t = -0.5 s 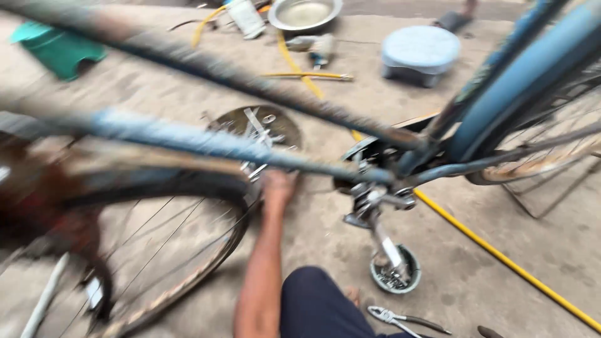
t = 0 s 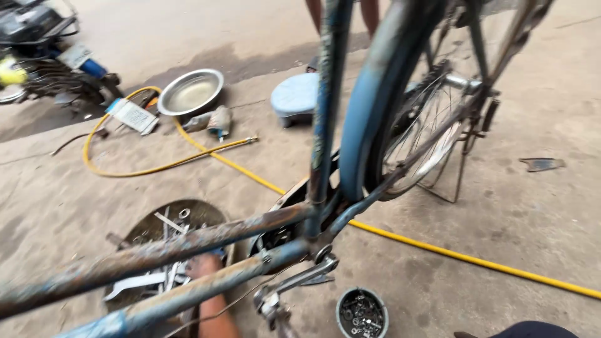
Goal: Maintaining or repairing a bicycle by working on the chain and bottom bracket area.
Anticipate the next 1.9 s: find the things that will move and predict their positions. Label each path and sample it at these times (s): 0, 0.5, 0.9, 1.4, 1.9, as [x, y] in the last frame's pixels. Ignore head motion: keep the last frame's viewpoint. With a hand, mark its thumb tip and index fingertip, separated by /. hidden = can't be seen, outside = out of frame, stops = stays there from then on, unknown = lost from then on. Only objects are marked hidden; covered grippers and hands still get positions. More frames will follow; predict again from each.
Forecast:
bicycle crank arm with metal pedal: [269, 300] [269, 300] [269, 300] outside outside
left hand: [212, 254]/[196, 242] [250, 276]/[246, 280] outside outside outside

